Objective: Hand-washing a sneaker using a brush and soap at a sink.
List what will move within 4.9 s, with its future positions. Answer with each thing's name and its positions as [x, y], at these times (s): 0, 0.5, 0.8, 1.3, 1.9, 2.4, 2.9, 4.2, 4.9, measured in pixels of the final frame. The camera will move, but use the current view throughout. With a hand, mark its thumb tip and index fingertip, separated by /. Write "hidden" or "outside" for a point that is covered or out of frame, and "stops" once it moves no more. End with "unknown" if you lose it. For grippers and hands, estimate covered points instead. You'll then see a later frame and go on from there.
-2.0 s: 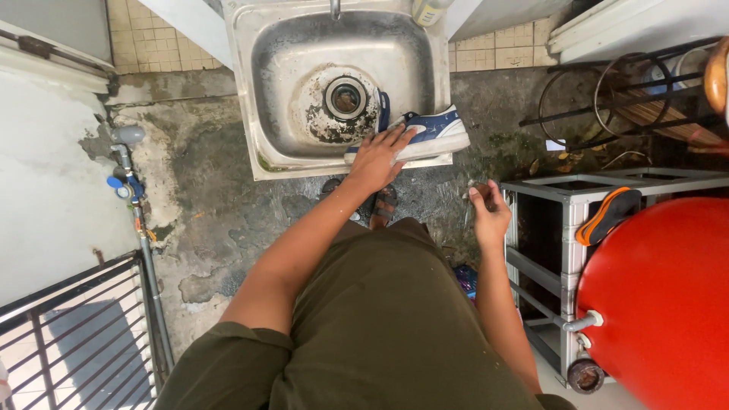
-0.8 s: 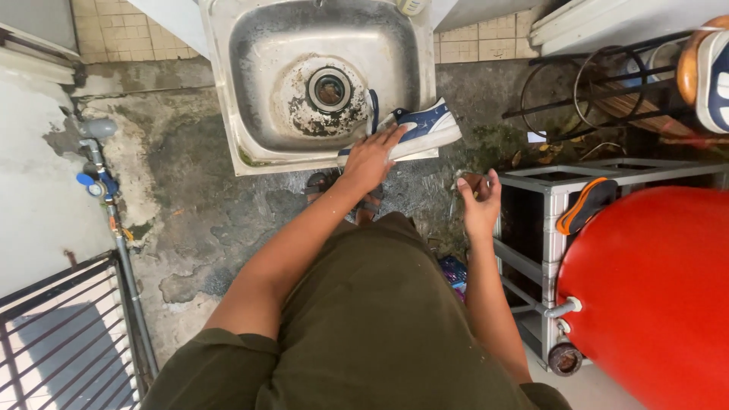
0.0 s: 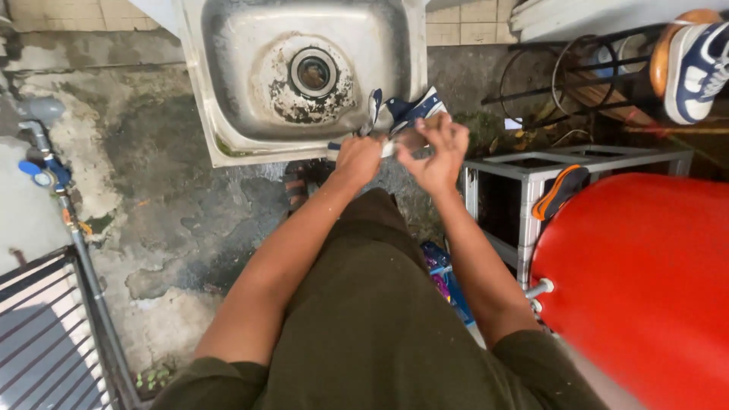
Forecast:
brown wooden scrub brush: [415, 138] [422, 143] [450, 130] [450, 130] [442, 129] [438, 133] [465, 128] [452, 132] [450, 125]
left hand: [377, 157]/[375, 157] [381, 153]/[382, 151] [379, 151]/[383, 141] [378, 152]/[383, 143] [381, 146]/[384, 137] [378, 147]/[385, 135] [384, 149]/[392, 127] [421, 143]/[435, 98] [417, 145]/[434, 98]
right hand: [396, 147]/[416, 125] [404, 147]/[423, 126] [433, 131]/[453, 116] [436, 130]/[459, 116] [426, 126]/[445, 117] [419, 131]/[438, 115] [450, 122]/[471, 109] [439, 125]/[447, 116] [449, 118]/[446, 122]

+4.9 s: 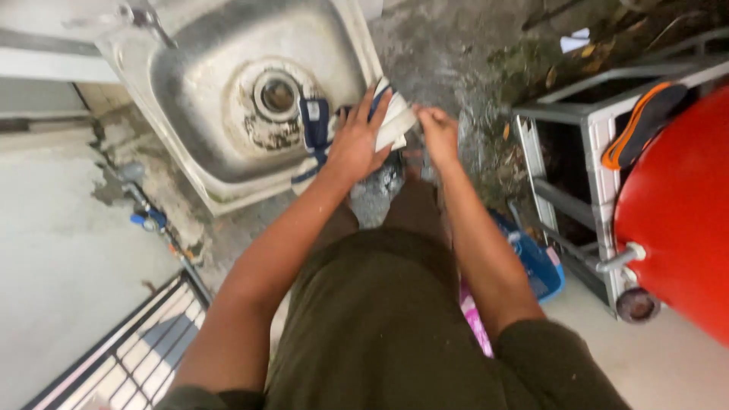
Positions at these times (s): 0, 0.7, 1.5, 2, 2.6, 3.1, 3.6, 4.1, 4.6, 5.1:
navy and white sneaker: [355, 134] [358, 132] [356, 131] [353, 130] [349, 131] [357, 128] [345, 145] [331, 143] [315, 158] [330, 153]
brown wooden scrub brush: [419, 118] [414, 124] [418, 117] [422, 109] [391, 133] [440, 135] [460, 173] [334, 169] [348, 167] [354, 174]
left hand: [388, 151]/[386, 97] [386, 150]/[384, 98] [383, 147]/[380, 97] [387, 145]/[364, 86] [387, 151]/[368, 91] [391, 151]/[368, 86] [326, 210]/[300, 154] [317, 188]/[314, 170] [324, 189]/[311, 172] [340, 194]/[330, 174]
right hand: [414, 112]/[415, 114] [405, 106]/[406, 113] [405, 114]/[414, 108] [401, 114]/[419, 95] [370, 150]/[386, 124] [428, 131]/[441, 127] [462, 169]/[469, 162] [320, 180]/[329, 153] [331, 168]/[351, 150] [331, 176]/[355, 156]

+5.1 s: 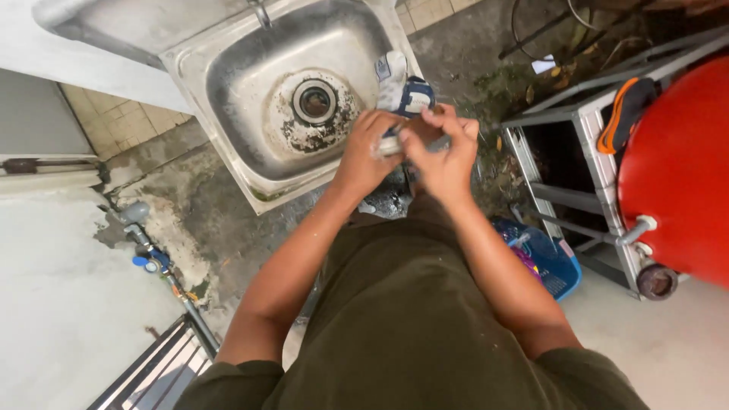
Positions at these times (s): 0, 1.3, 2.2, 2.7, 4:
brown wooden scrub brush: [423, 130] [412, 126] [444, 112] [440, 112] [430, 120]
left hand: [409, 152]/[405, 128] [405, 136]/[400, 112] [407, 139]/[398, 117] [407, 142]/[395, 117] [403, 147]/[389, 125]
right hand: [401, 135]/[423, 113] [393, 138]/[413, 106] [433, 111]/[445, 102] [426, 112]/[438, 100] [417, 121]/[430, 102]

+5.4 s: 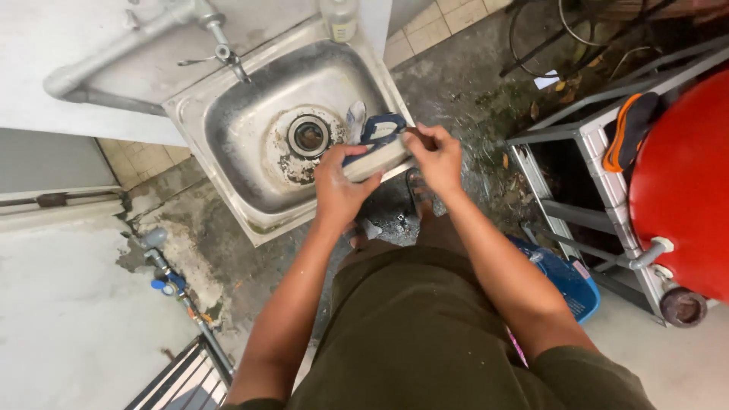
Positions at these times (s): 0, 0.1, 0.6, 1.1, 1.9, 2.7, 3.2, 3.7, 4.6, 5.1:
navy and white sneaker: [379, 146] [376, 145] [376, 148] [378, 148] [377, 157] [387, 165] [386, 161] [381, 158] [380, 160] [385, 157]
brown wooden scrub brush: [418, 139] [405, 146] [429, 136] [428, 139] [470, 153] [410, 145] [412, 143] [406, 137] [390, 144] [421, 130]
left hand: [381, 174]/[363, 152] [384, 172]/[366, 150] [372, 177]/[358, 158] [372, 173]/[358, 154] [326, 140]/[342, 133] [396, 175]/[383, 143] [396, 172]/[385, 141] [385, 170]/[375, 139] [376, 175]/[366, 144] [377, 180]/[367, 146]
right hand: [405, 137]/[416, 129] [390, 154]/[404, 133] [416, 131]/[427, 129] [413, 136]/[425, 128] [480, 144]/[475, 143] [392, 150]/[407, 130] [395, 148]/[411, 131] [387, 140]/[404, 124] [366, 155]/[380, 126] [397, 137]/[414, 119]

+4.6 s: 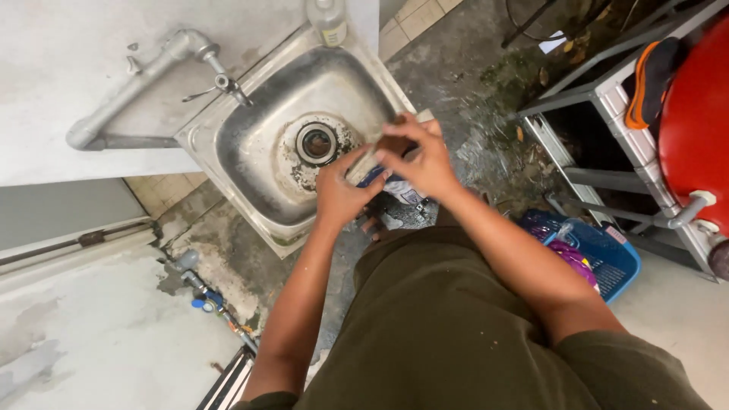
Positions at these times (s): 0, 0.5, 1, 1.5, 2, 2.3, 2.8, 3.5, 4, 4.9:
navy and white sneaker: [387, 159] [392, 156] [388, 162] [392, 161] [397, 158] [391, 165] [387, 168] [381, 173] [389, 175] [396, 164]
brown wooden scrub brush: [395, 142] [425, 122] [412, 133] [389, 154] [380, 165] [400, 148] [409, 141] [400, 147] [393, 136] [408, 133]
left hand: [385, 175]/[371, 146] [387, 180]/[372, 148] [390, 178]/[374, 147] [388, 165]/[376, 149] [383, 177]/[371, 154] [393, 184]/[374, 158] [386, 183]/[367, 156] [382, 192]/[361, 166] [381, 198]/[372, 166] [394, 183]/[379, 156]
right hand: [373, 156]/[383, 126] [402, 133]/[416, 112] [395, 140]/[407, 119] [374, 166]/[382, 134] [364, 181]/[370, 151] [385, 162]/[392, 135] [393, 154]/[404, 127] [386, 157]/[395, 132] [384, 145]/[392, 117] [392, 147]/[398, 119]

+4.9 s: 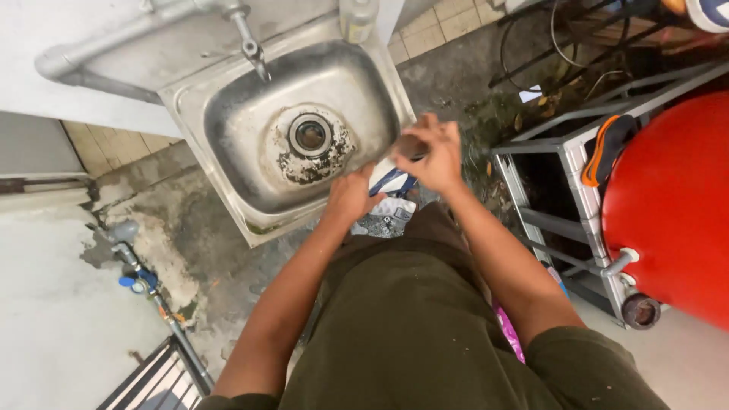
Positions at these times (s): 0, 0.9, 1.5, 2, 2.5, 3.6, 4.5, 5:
navy and white sneaker: [390, 174] [407, 166] [414, 160] [407, 170] [413, 164] [399, 175] [409, 162] [411, 163]
brown wooden scrub brush: [410, 147] [436, 129] [439, 132] [430, 135] [444, 131] [434, 154] [431, 132] [439, 137]
left hand: [384, 192]/[373, 163] [397, 191]/[394, 144] [398, 183]/[402, 143] [387, 183]/[398, 150] [389, 180]/[406, 141] [387, 183]/[403, 146] [389, 180]/[402, 143] [391, 179]/[404, 143]
right hand: [392, 157]/[403, 131] [424, 128]/[431, 119] [427, 140]/[439, 121] [418, 146]/[422, 123] [429, 136]/[439, 120] [412, 160]/[435, 140] [429, 126]/[428, 122] [433, 131]/[438, 129]

